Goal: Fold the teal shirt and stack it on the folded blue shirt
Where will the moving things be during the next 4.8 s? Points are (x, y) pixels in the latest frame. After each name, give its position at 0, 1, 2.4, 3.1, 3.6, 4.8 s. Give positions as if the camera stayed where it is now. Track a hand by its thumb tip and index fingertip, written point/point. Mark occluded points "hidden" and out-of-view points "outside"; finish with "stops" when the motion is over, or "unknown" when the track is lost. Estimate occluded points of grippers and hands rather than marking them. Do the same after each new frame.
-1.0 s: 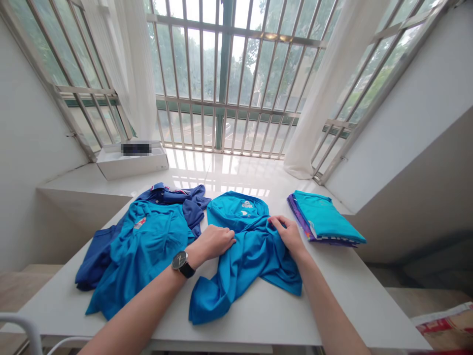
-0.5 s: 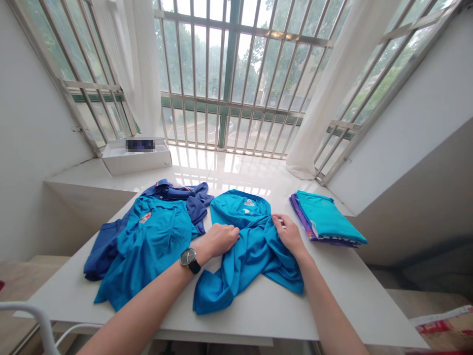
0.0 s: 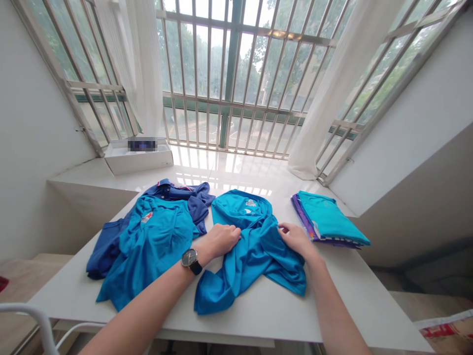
teal T-shirt with white marathon print: (251, 248) (254, 248) (250, 255) (252, 246) (257, 240) (251, 255)
left hand: (240, 238)/(234, 239) (240, 239)/(235, 240) (238, 226)/(232, 230) (231, 232)/(235, 230) (224, 221)/(229, 218) (242, 316)/(249, 308)
right hand: (276, 228)/(276, 230) (279, 217)/(280, 220) (283, 216)/(280, 228) (287, 212)/(284, 215) (283, 217)/(286, 207) (248, 335)/(263, 299)

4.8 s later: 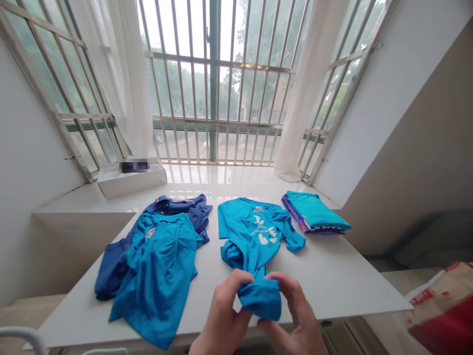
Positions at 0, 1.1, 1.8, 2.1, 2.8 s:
teal T-shirt with white marathon print: (254, 247) (254, 261) (251, 258) (250, 253) (244, 244)
right hand: (261, 314)/(269, 280) (278, 252)/(277, 247) (265, 221)/(269, 217) (269, 216)/(271, 216) (266, 220)/(266, 216)

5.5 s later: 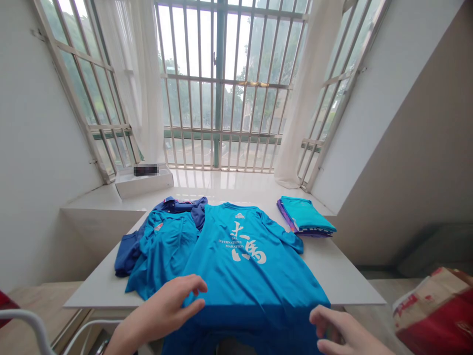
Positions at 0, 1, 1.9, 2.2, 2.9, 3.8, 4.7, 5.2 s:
teal T-shirt with white marathon print: (242, 266) (241, 259) (241, 252) (240, 246) (242, 243) (241, 255) (235, 256) (244, 252)
left hand: (203, 301)/(208, 298) (224, 224)/(224, 220) (217, 216)/(214, 213) (222, 200)/(221, 204) (213, 195)/(211, 199) (239, 226)/(233, 216) (232, 224)/(223, 211) (257, 217)/(255, 216)
right hand: (313, 333)/(306, 323) (259, 220)/(263, 214) (253, 221)/(252, 219) (253, 221)/(252, 219) (253, 222)/(252, 219) (252, 222)/(253, 216) (259, 211)/(258, 207) (269, 221)/(272, 221)

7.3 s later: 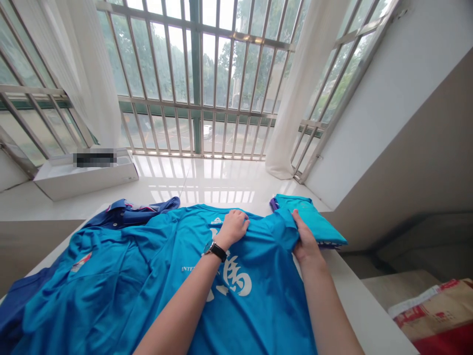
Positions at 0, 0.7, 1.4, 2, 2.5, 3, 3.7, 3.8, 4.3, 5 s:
left hand: (250, 221)/(249, 220) (243, 222)/(238, 213) (262, 219)/(261, 226) (262, 217)/(259, 219) (249, 217)/(249, 218) (243, 233)/(245, 225) (235, 233)/(235, 223) (232, 236)/(232, 225) (227, 234)/(229, 229) (226, 235)/(226, 230)

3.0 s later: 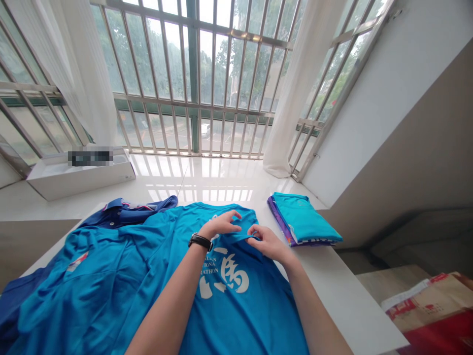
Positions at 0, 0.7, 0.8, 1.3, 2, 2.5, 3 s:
left hand: (240, 231)/(243, 223) (232, 231)/(233, 222) (230, 234)/(230, 223) (224, 232)/(227, 227) (224, 233)/(223, 228) (219, 237)/(223, 232) (222, 219)/(226, 217)
right hand: (246, 241)/(247, 240) (257, 228)/(256, 230) (257, 228)/(256, 231) (250, 231)/(249, 232) (253, 230)/(251, 226) (248, 218)/(242, 215) (257, 217)/(256, 215)

